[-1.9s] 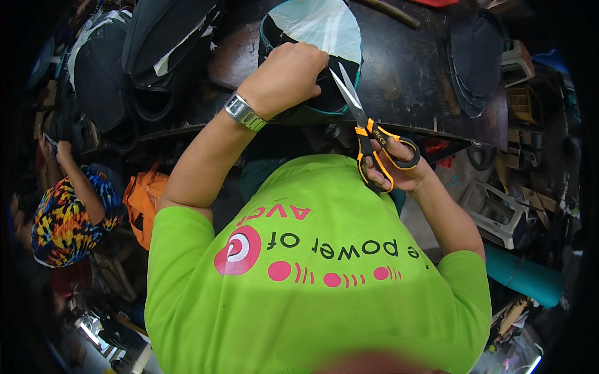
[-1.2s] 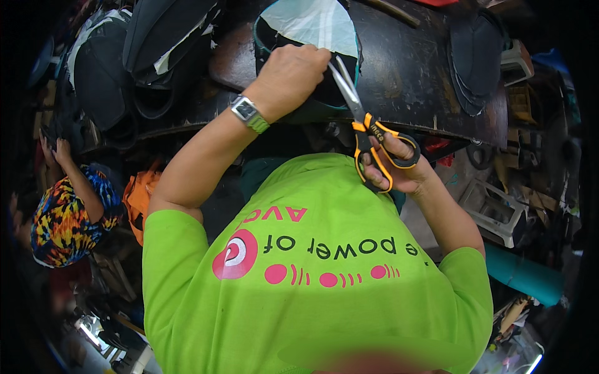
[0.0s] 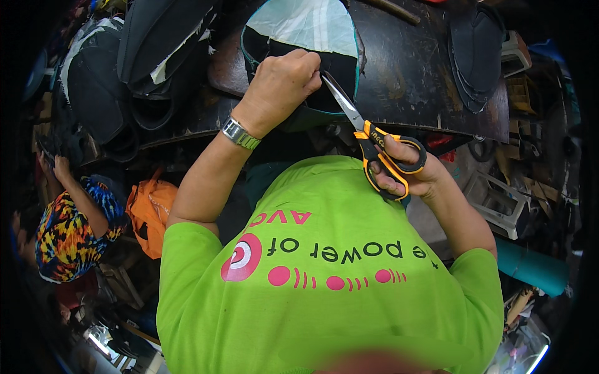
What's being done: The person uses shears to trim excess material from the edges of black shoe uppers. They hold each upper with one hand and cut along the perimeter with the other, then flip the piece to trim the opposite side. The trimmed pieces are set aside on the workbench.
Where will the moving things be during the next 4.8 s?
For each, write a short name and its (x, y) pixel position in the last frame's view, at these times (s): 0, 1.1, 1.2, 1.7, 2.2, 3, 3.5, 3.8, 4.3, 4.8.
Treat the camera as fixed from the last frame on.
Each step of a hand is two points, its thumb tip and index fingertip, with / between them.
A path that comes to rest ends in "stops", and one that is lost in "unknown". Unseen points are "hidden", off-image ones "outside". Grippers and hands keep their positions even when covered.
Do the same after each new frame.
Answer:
yellow and black shears: (364, 131) (344, 135) (344, 135) (346, 137) (355, 138) (350, 129) (347, 129) (386, 112) (419, 86) (425, 106)
black shoe upper with white lining and teal edge: (302, 52) (308, 56) (308, 57) (306, 58) (307, 58) (304, 60) (304, 61) (303, 58) (307, 70) (303, 79)
left hand: (317, 74)/(311, 69) (320, 77)/(310, 75) (320, 77)/(310, 75) (318, 77)/(312, 71) (318, 72)/(312, 67) (316, 74)/(311, 67) (312, 73)/(307, 66) (287, 57)/(299, 46) (321, 117)/(328, 91) (313, 73)/(318, 60)
right hand: (384, 133)/(374, 164) (367, 143)/(353, 180) (367, 143)/(353, 181) (369, 144)/(355, 176) (375, 148)/(360, 172) (371, 137)/(356, 160) (367, 137)/(355, 158) (395, 133)/(384, 149) (409, 118)/(420, 110) (430, 134)/(442, 126)

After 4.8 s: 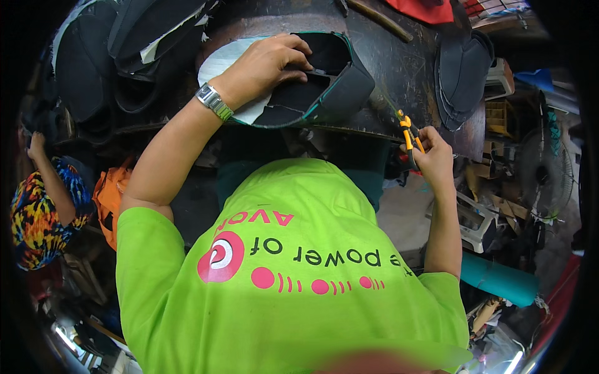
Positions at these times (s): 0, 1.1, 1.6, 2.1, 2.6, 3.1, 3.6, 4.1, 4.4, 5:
yellow and black shears: (403, 120) (381, 88) (381, 91) (380, 90) (376, 95) (377, 98) (364, 110) (357, 117) (344, 123) (362, 143)
black shoe upper with white lining and teal edge: (290, 79) (290, 92) (289, 90) (287, 90) (286, 90) (286, 91) (279, 92) (292, 66) (292, 68) (307, 70)
left hand: (300, 74)/(308, 62) (316, 67)/(314, 61) (320, 65)/(317, 59) (316, 66)/(314, 62) (317, 67)/(316, 62) (317, 63)/(316, 59) (258, 171)/(235, 149) (278, 109)/(289, 103) (285, 106)/(280, 84) (308, 98)/(309, 86)
right hand: (406, 147)/(418, 140) (400, 106)/(399, 85) (399, 107)/(402, 90) (401, 105)/(404, 90) (388, 106)/(392, 90) (389, 103)/(391, 90) (369, 122)/(384, 111) (360, 136)/(363, 137) (348, 144)/(347, 149) (376, 167)/(358, 167)

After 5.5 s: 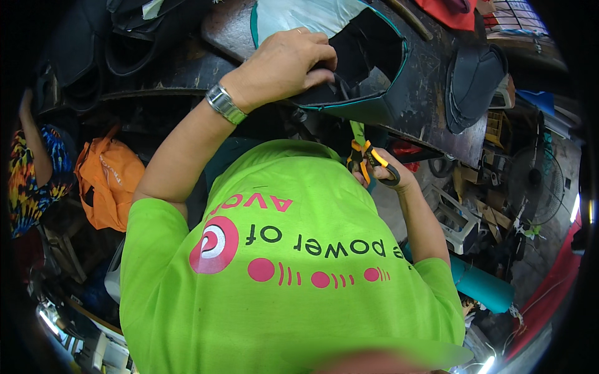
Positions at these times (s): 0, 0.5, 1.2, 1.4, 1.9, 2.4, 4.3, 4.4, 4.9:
yellow and black shears: (362, 147) (360, 149) (359, 144) (358, 145) (355, 143) (352, 139) (365, 121) (347, 106) (342, 103)
black shoe upper with white lining and teal edge: (332, 51) (331, 60) (333, 65) (331, 66) (329, 66) (329, 66) (346, 25) stops
left hand: (326, 74)/(328, 62) (324, 81)/(327, 73) (306, 99)/(320, 93) (304, 102)/(319, 93) (302, 97)/(318, 89) (304, 101)/(318, 93) (331, 25)/(328, 21) stops
right hand: (372, 172)/(359, 164) (384, 173)/(364, 168) (395, 150)/(355, 163) (392, 151)/(358, 165) (382, 157)/(361, 170) (387, 148)/(355, 166) (398, 148)/(355, 161) (378, 119)/(338, 145) (369, 120)/(337, 144)

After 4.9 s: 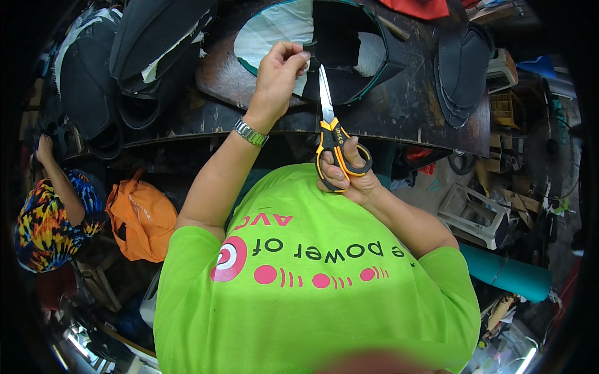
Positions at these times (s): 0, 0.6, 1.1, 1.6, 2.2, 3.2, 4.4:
yellow and black shears: (329, 124) (346, 124) (423, 117) (362, 122) (367, 153) (347, 144) (347, 141)
black shoe upper with white lining and teal edge: (316, 50) (317, 41) (336, 56) (299, 78) (315, 84) (300, 91) (300, 88)
left hand: (305, 53)/(303, 50) (318, 102)/(324, 65) (312, 45)/(304, 21) (295, 50)/(286, 25) (360, 91)/(361, 74) (326, 117)/(331, 97) (323, 113)/(328, 95)
right hand: (357, 135)/(332, 163) (362, 151)/(338, 160) (411, 152)/(391, 132) (363, 137)/(351, 149) (364, 179)/(358, 175) (338, 167)/(333, 160) (339, 160)/(335, 158)

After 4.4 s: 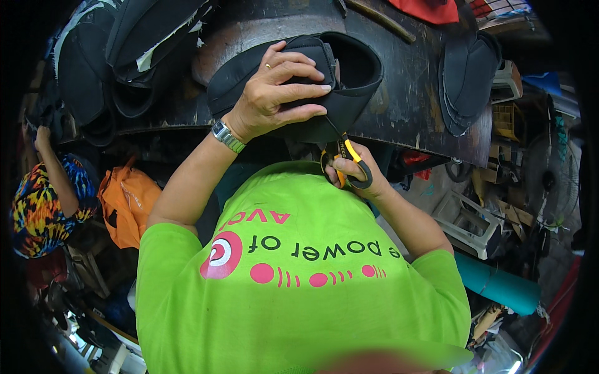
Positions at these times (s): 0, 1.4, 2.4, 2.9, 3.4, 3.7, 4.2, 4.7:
yellow and black shears: (343, 141) (348, 139) (343, 147) (344, 149) (342, 142) (344, 142) (344, 131) (346, 127)
left hand: (319, 111)/(325, 92) (320, 109)/(326, 89) (313, 106)/(318, 91) (310, 94)/(314, 79) (308, 93)/(313, 81) (306, 90)/(312, 77) (301, 89)/(311, 79) (308, 89)/(317, 79)
right hand: (332, 161)/(328, 157) (333, 152)/(334, 153) (336, 173)/(335, 165) (338, 175)/(338, 167) (326, 157)/(330, 151) (332, 156)/(331, 150) (332, 146)/(334, 143) (338, 142)/(335, 138)

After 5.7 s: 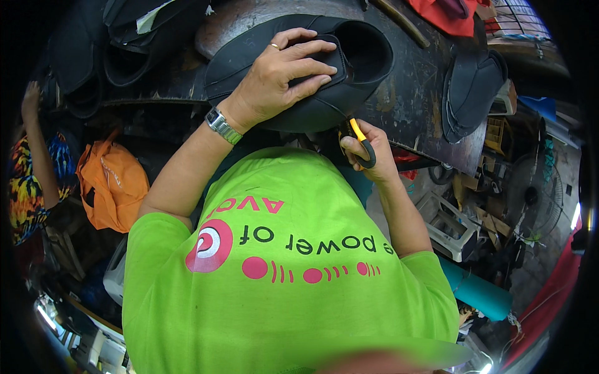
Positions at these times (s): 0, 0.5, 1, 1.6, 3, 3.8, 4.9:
yellow and black shears: (352, 124) (345, 148) (343, 147) (340, 144) (391, 149) (412, 88) (405, 116)
black shoe upper with white lining and teal edge: (299, 72) (302, 79) (303, 79) (303, 77) (312, 71) (274, 84) (269, 78)
left hand: (322, 82)/(331, 71) (320, 102)/(333, 90) (320, 96)/(336, 92) (320, 95)/(335, 90) (326, 94)/(360, 63) (254, 17)/(275, 20) (225, 47)/(240, 37)
right hand: (338, 139)/(344, 138) (354, 177)/(330, 157) (335, 173)/(334, 167) (328, 171)/(330, 167) (398, 179)/(413, 170) (411, 115)/(427, 108) (417, 152)/(405, 135)

